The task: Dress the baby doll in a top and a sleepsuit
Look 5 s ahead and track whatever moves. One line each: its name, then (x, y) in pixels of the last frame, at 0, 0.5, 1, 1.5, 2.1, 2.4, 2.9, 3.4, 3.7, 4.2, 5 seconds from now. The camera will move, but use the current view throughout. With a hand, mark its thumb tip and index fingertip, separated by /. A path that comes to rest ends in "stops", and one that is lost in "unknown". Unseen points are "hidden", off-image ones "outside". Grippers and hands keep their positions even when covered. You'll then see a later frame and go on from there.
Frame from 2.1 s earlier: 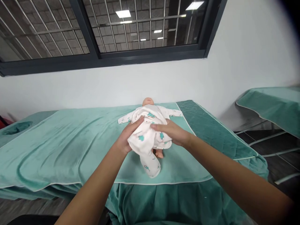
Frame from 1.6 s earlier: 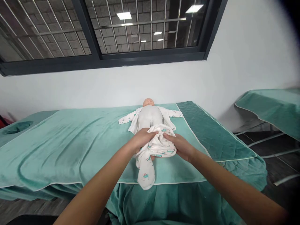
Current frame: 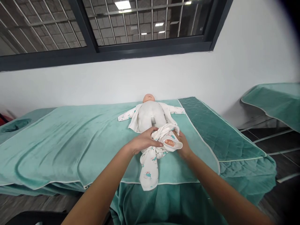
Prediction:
white printed baby pants: (156, 150) (153, 144) (152, 143) (151, 142) (150, 143) (151, 142) (149, 144) (148, 143) (151, 143) (156, 150) (152, 156)
left hand: (164, 145)/(163, 132) (154, 132)/(157, 127) (153, 130)/(152, 128) (154, 133)/(153, 131) (149, 126)/(148, 127) (148, 127)/(150, 128) (146, 125)/(148, 124) (145, 129)/(147, 126) (147, 131)/(149, 128) (153, 149)/(153, 147) (145, 152)/(147, 150)
right hand: (170, 130)/(168, 129) (171, 128)/(168, 125) (166, 130)/(162, 122) (155, 126)/(158, 125) (153, 131)/(150, 129) (151, 127)/(150, 124) (147, 135)/(147, 133) (149, 137)/(146, 133) (149, 131)/(147, 129) (152, 137)/(150, 136) (149, 143)/(152, 141)

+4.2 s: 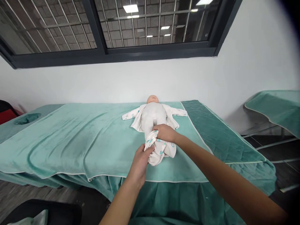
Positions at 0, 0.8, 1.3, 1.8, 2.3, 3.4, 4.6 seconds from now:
white printed baby pants: (158, 148) (155, 153) (152, 147) (152, 139) (151, 139) (154, 137) (153, 134)
left hand: (156, 146)/(156, 144) (148, 149)/(150, 147) (145, 146)/(146, 143) (141, 129)/(142, 127) (144, 141)/(144, 141) (146, 123)/(147, 125) (145, 113)/(144, 116)
right hand: (155, 135)/(153, 135) (152, 141)/(155, 140) (154, 140)/(156, 137) (153, 129)/(155, 128) (152, 128)/(154, 130) (159, 126)/(160, 129) (161, 121)/(167, 124)

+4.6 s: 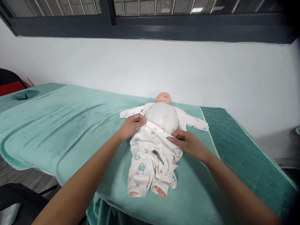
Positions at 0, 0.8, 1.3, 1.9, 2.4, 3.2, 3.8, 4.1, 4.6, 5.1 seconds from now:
white printed baby pants: (153, 156) (156, 148) (156, 145) (155, 144) (156, 145) (156, 144) (159, 145) stops
left hand: (148, 120)/(145, 123) (150, 110)/(148, 114) (147, 115)/(147, 117) (144, 127)/(146, 121) (145, 128)/(147, 121) (149, 126)/(152, 122) (153, 121)/(154, 118) (154, 120)/(153, 117) stops
right hand: (170, 138)/(178, 143) (172, 112)/(174, 117) (176, 123)/(176, 121) (176, 126)/(175, 124) (174, 116)/(171, 113) (173, 129)/(170, 128) unknown

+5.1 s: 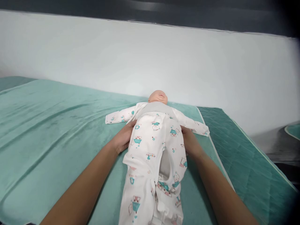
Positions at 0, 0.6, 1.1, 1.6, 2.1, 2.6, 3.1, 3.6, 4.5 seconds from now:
left hand: (147, 130)/(148, 121) (148, 127)/(148, 117) (149, 126)/(149, 116) (149, 125)/(148, 116) (149, 125)/(148, 117) (142, 122)/(143, 118) (143, 120)/(142, 117) (140, 117)/(141, 116) (153, 125)/(145, 120)
right hand: (173, 133)/(168, 131) (172, 130)/(169, 126) (171, 131)/(169, 126) (174, 128)/(171, 128) (175, 128)/(171, 124) (174, 126)/(174, 122) (176, 122)/(175, 121) (177, 122)/(175, 121) (167, 123)/(168, 122)

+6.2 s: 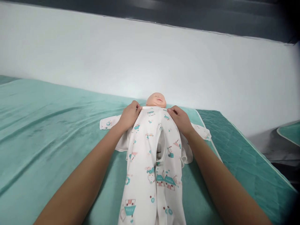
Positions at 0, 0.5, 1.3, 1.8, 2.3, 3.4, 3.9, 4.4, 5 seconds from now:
white printed baby pants: (153, 159) (154, 158) (155, 167) (156, 168) (158, 188) (166, 192) stops
white printed baby top: (111, 122) (111, 122) (111, 122) (111, 122) (111, 122) (111, 122) (111, 122) (111, 122) (126, 135)
left hand: (141, 107)/(140, 109) (145, 109)/(147, 109) (128, 145)/(131, 139) outside outside (138, 167)/(144, 164) (137, 168)/(146, 154) (136, 165)/(138, 159) (113, 159)/(117, 155)
right hand: (169, 109)/(169, 115) (169, 111)/(165, 112) (188, 150)/(185, 141) outside outside (189, 177)/(180, 170) (179, 169)/(171, 163) (180, 180)/(172, 173) (182, 186)/(176, 189)

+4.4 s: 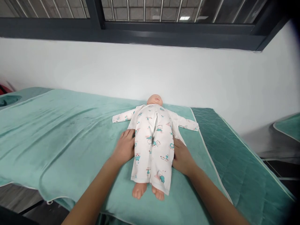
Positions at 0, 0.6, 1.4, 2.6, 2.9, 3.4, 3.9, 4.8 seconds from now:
white printed baby top: (133, 119) (131, 123) (131, 123) (156, 123) (156, 118) (151, 126) (153, 125) (154, 128)
left hand: (138, 144)/(140, 140) (123, 136)/(126, 135) (123, 139)/(125, 136) (149, 138)/(155, 134) (149, 139)/(154, 141) (146, 103)/(145, 107) (152, 98)/(152, 101) (155, 102)/(158, 103)
right hand: (168, 153)/(163, 149) (169, 155)/(164, 157) (173, 150)/(171, 154) (182, 134)/(187, 140) (158, 135)/(164, 138) (158, 102)/(161, 108) (160, 105)/(160, 109) (157, 104)/(155, 105)

